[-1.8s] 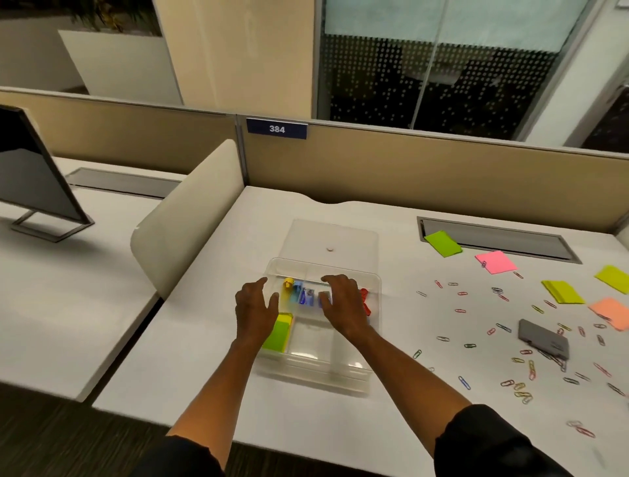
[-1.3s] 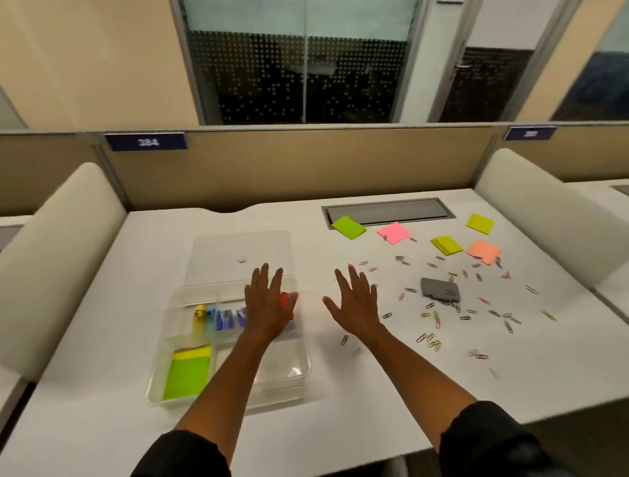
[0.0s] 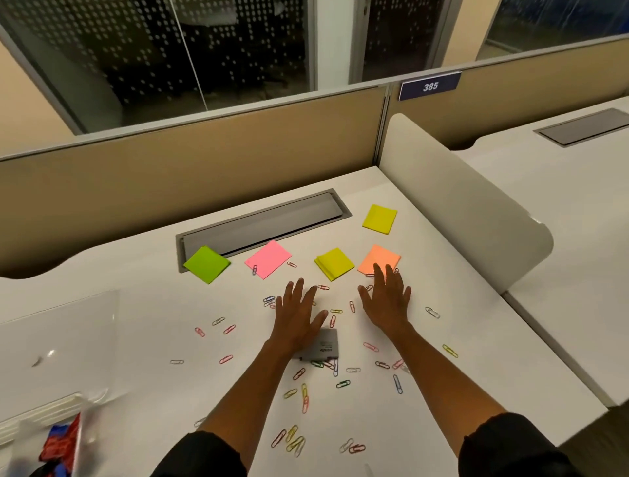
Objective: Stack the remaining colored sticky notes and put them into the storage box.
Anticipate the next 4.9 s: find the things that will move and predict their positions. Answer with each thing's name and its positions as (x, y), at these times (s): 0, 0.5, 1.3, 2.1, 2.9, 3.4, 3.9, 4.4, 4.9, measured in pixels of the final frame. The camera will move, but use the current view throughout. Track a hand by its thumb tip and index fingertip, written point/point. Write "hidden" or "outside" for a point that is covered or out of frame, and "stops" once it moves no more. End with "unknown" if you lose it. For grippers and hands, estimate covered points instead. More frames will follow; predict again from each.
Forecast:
orange sticky note pad: (379, 260) (379, 260) (374, 263) (328, 290) (298, 270) (291, 264) (286, 265) (288, 272) (284, 272)
yellow sticky note pad: (379, 219) (379, 219) (379, 219) (379, 219) (379, 219) (377, 217) (368, 212) (360, 221) (359, 222)
left hand: (325, 309)/(314, 285) (338, 289)/(330, 265) (325, 293)/(314, 272) (296, 265)/(339, 278) (278, 248)/(311, 257) (271, 244)/(304, 252) (264, 244)/(298, 252) (264, 251)/(302, 258) (259, 253)/(295, 259)
right hand: (362, 287)/(378, 265) (377, 261)/(392, 240) (384, 255)/(393, 238) (338, 267)/(337, 248) (376, 249)/(387, 236) (365, 230)/(389, 212) (361, 226)/(383, 207) (363, 243)/(369, 229) (359, 229)/(377, 210)

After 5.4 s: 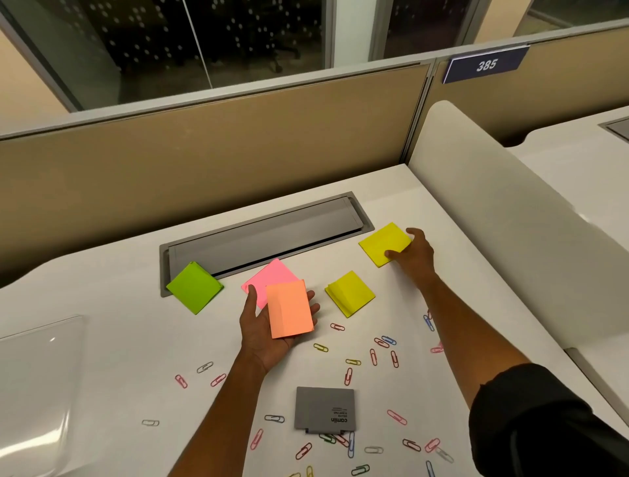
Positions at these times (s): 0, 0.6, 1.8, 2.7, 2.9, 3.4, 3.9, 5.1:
orange sticky note pad: (290, 309) (291, 339) (259, 354) hidden hidden (249, 355) (228, 360) (189, 339)
yellow sticky note pad: (384, 244) (379, 257) (289, 376) (272, 369) (270, 371) (279, 376) (270, 397) (230, 366)
yellow sticky note pad: (350, 293) (350, 293) (345, 300) (345, 289) (348, 291) (307, 308) (264, 363) (224, 337)
left hand: (259, 285)/(304, 291) (257, 313)/(304, 313) (290, 361)/(298, 350) (258, 342)/(291, 344) (252, 345)/(287, 345) (245, 349)/(290, 346) (259, 357)/(264, 346) (220, 342)/(225, 328)
right hand: (387, 254)/(408, 234) (405, 251)/(401, 250) (343, 320)/(353, 301) (345, 312)/(355, 289) (340, 316)/(352, 299) (321, 319)/(327, 305) (278, 375)/(281, 367) (267, 296)/(282, 266)

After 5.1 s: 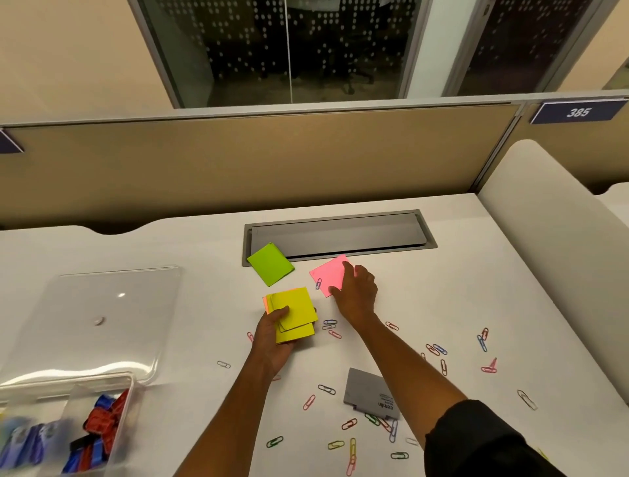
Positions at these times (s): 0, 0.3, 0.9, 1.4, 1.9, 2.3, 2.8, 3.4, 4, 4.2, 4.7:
orange sticky note pad: (265, 303) (258, 307) (263, 318) (261, 323) hidden hidden hidden hidden hidden hidden hidden
yellow sticky note pad: (296, 333) (289, 337) (297, 351) (296, 360) hidden hidden hidden hidden hidden hidden hidden
yellow sticky note pad: (293, 309) (285, 312) (293, 323) (278, 333) (222, 334) (185, 319) (171, 307) (178, 317) (183, 340) (201, 345) (235, 368)
pink sticky note pad: (329, 274) (334, 275) (352, 267) (310, 321) (252, 345) (215, 334) (201, 320) (207, 332) (221, 354) (238, 374) (273, 409)
green sticky note pad: (270, 265) (270, 265) (270, 265) (270, 265) (270, 265) (270, 265) (264, 262) (267, 268) (238, 305) (241, 337) (270, 371)
left hand: (291, 311)/(294, 302) (284, 315)/(287, 306) (288, 326)/(289, 318) (282, 332)/(288, 325) (238, 326)/(248, 322) (205, 328)/(209, 319) (193, 313)/(196, 304) (199, 324)/(203, 316) (203, 345)/(210, 336) (221, 349)/(230, 337) (268, 376)/(265, 361)
right hand: (332, 284)/(348, 262) (340, 287)/(355, 263) (361, 269)/(366, 258) (317, 284)/(314, 279) (258, 306)/(257, 303) (258, 289)/(274, 274) (258, 279)/(284, 256) (274, 281)/(273, 277) (253, 321)/(255, 317) (259, 354)/(262, 348) (280, 385)/(292, 364)

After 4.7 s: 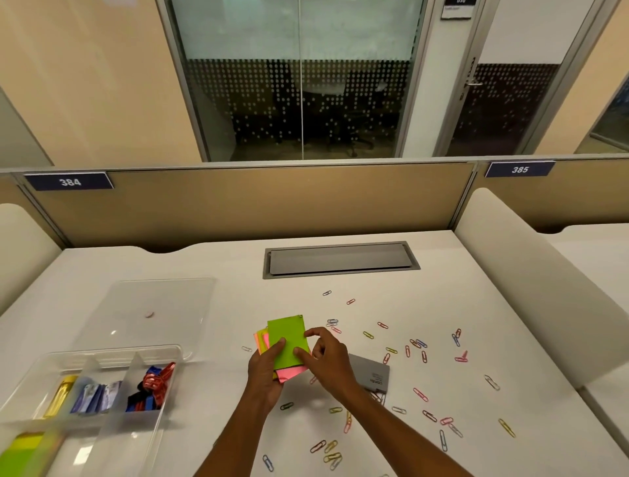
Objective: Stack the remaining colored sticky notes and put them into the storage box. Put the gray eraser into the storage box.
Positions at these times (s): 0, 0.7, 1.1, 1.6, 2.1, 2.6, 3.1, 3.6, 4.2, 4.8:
pink sticky note pad: (289, 373) (219, 450) outside outside outside outside hidden hidden hidden hidden
green sticky note pad: (288, 341) (235, 395) (142, 425) (57, 436) (28, 440) (20, 458) stops
left hand: (287, 344)/(283, 339) (215, 407)/(224, 392) (89, 441)/(104, 432) outside outside outside outside (149, 410)/(137, 368) (264, 381)/(253, 344) (322, 382)/(313, 355)
right hand: (296, 347)/(305, 335) (229, 413)/(237, 390) (111, 462)/(144, 416) (17, 472)/(55, 423) outside/(19, 420) outside/(13, 438) (58, 426)/(98, 375) (187, 410)/(220, 362) (308, 383)/(339, 347) (354, 386)/(365, 349)

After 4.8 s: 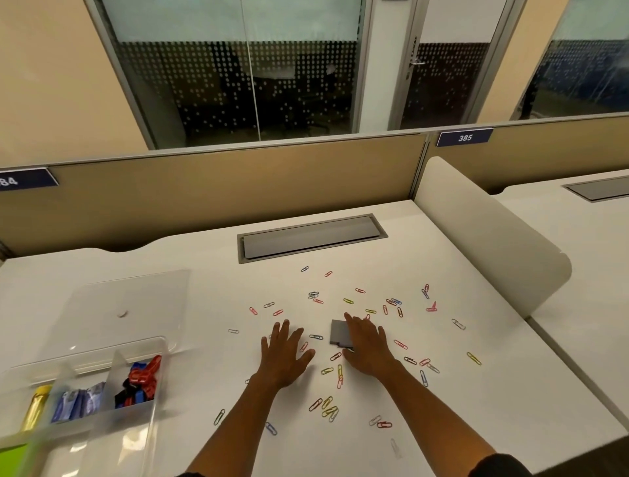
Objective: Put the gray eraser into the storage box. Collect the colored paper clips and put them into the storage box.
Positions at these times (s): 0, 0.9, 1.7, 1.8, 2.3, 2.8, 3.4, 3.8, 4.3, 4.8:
gray rectangular eraser: (340, 333) (337, 322) (241, 357) (218, 366) (93, 427) (49, 471) (61, 472) stops
left hand: (312, 347)/(300, 325) (323, 335)/(314, 327) (222, 350)/(228, 351) (199, 356)/(206, 356) (73, 412)/(84, 403) outside (41, 435)/(24, 401) (154, 418)/(142, 376) (259, 441)/(236, 391) (307, 403)/(287, 366)
right hand: (341, 347)/(348, 312) (328, 338)/(344, 309) (247, 341)/(252, 330) (224, 352)/(229, 336) (91, 419)/(107, 396) (55, 457)/(64, 436) (79, 436)/(91, 410) (184, 414)/(217, 375) (321, 420)/(371, 403) (328, 380)/(357, 353)

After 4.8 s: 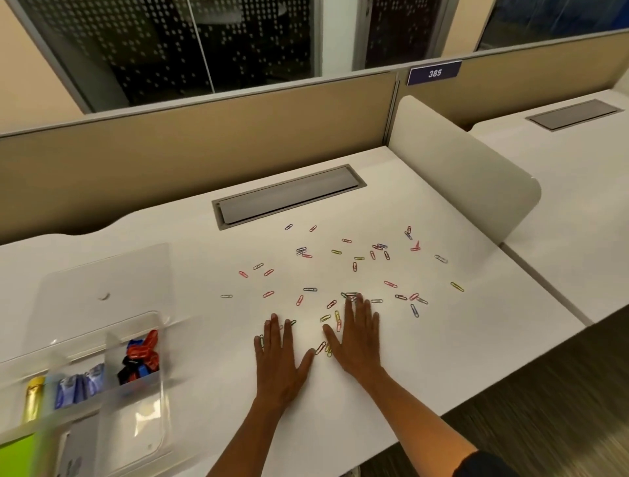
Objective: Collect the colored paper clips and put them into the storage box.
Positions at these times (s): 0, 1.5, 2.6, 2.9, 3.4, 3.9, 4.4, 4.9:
bunch of colored paper clips: (332, 315) (317, 318) (315, 316) (308, 322) (325, 337) (311, 335) (314, 343) (314, 343)
left hand: (311, 348)/(286, 320) (265, 312)/(241, 302) (304, 317)/(301, 296) (318, 362)/(289, 322) (315, 345)/(296, 315) (303, 363)/(283, 333) (309, 353)/(308, 317) (306, 356)/(299, 326)
right hand: (328, 325)/(351, 297) (338, 297)/(355, 274) (323, 300)/(317, 293) (316, 305)/(308, 293) (346, 326)/(341, 305) (321, 351)/(328, 319) (318, 356)/(307, 321) (328, 351)/(321, 323)

